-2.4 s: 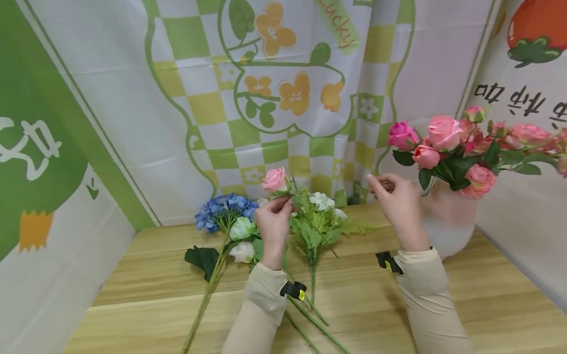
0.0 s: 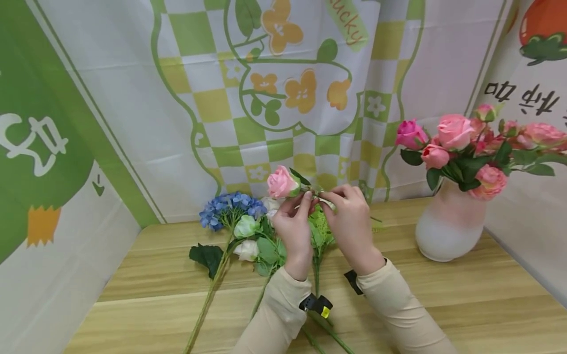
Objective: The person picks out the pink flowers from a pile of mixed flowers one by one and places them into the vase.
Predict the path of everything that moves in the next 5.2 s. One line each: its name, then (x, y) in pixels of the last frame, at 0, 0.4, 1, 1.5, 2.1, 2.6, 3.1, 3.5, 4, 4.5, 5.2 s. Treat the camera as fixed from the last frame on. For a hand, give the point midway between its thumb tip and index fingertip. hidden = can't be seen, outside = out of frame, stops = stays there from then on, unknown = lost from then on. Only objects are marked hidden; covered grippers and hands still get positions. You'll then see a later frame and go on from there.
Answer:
light pink rose: (282, 183) (285, 185) (293, 178) (302, 172) (333, 173) (355, 161) (366, 144) (373, 129) (377, 107) (424, 77) (466, 73)
left hand: (302, 190) (304, 192) (300, 192) (270, 201) (223, 213) (207, 220) (197, 224) (183, 227) (171, 225) stops
right hand: (313, 197) (315, 195) (322, 188) (328, 185) (358, 186) (380, 177) (392, 164) (400, 153) (400, 138) (427, 127) (454, 118)

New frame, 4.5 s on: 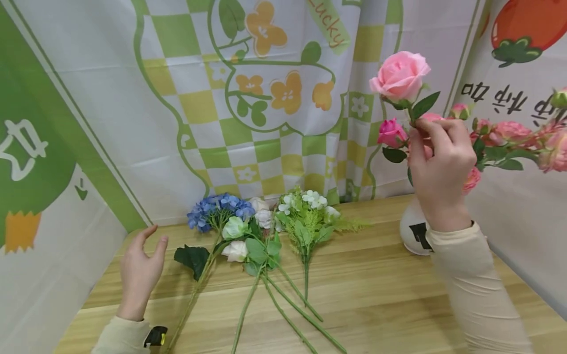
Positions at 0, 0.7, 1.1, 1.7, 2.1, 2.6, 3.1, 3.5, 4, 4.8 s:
light pink rose: (400, 78) (437, 73) (445, 85) (489, 74) (520, 73) (514, 61) (518, 63) (511, 69) (531, 72) (509, 65)
right hand: (404, 125) (429, 117) (433, 124) (452, 125) (464, 125) (463, 118) (463, 120) (461, 125) (466, 128) (460, 124)

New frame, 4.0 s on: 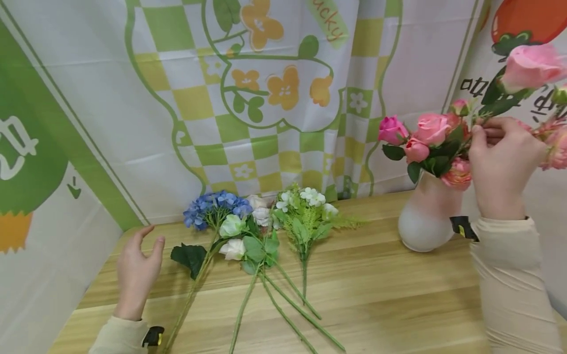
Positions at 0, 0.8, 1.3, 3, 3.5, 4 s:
light pink rose: (533, 67) (511, 60) (477, 70) (487, 98) (462, 120) (460, 131)
left hand: (153, 229) (152, 229) (151, 229) (141, 245) (136, 242) (135, 243)
right hand: (466, 124) (460, 120) (445, 126) (462, 123) (442, 144) (439, 152)

